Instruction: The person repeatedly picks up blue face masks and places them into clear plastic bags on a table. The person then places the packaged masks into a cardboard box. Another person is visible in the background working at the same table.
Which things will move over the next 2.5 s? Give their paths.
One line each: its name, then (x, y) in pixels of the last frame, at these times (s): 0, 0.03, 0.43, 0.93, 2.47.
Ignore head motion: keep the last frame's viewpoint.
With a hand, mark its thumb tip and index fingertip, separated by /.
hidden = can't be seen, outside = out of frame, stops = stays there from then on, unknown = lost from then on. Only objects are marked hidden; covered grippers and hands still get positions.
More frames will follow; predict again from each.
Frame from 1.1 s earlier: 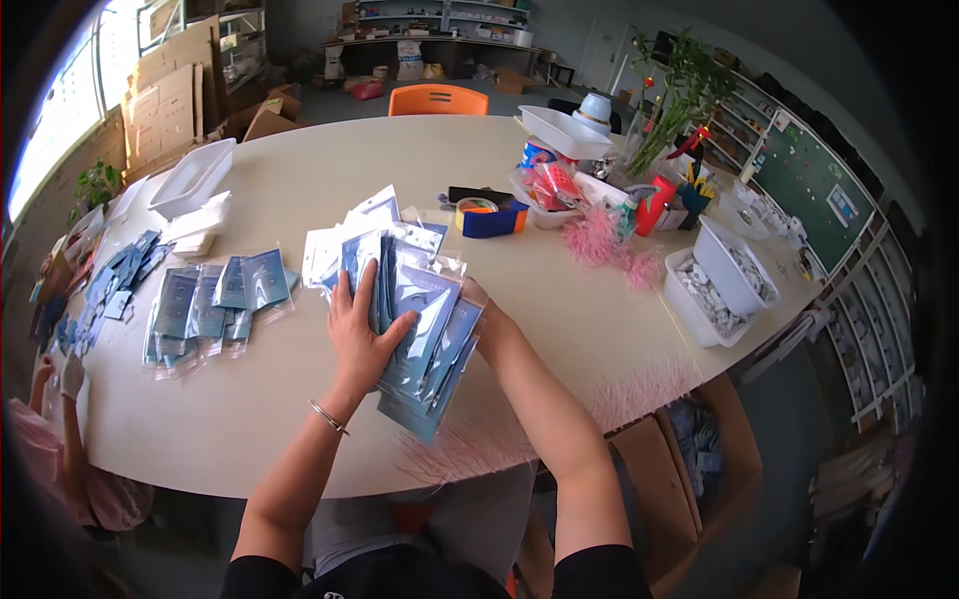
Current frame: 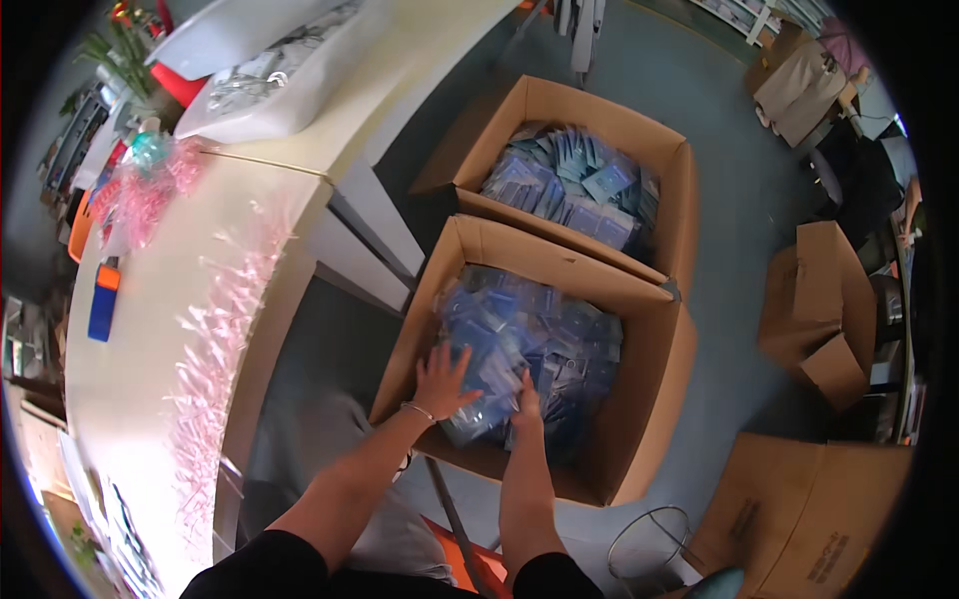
left hand: (482, 397)/(475, 351) (477, 398)/(469, 354) (444, 430)/(437, 403) (434, 444)/(430, 418) (415, 502)/(416, 475)
right hand: (528, 376)/(520, 373) (530, 379)/(526, 380) (460, 377)/(482, 355) (436, 344)/(471, 330) (457, 371)/(474, 349)

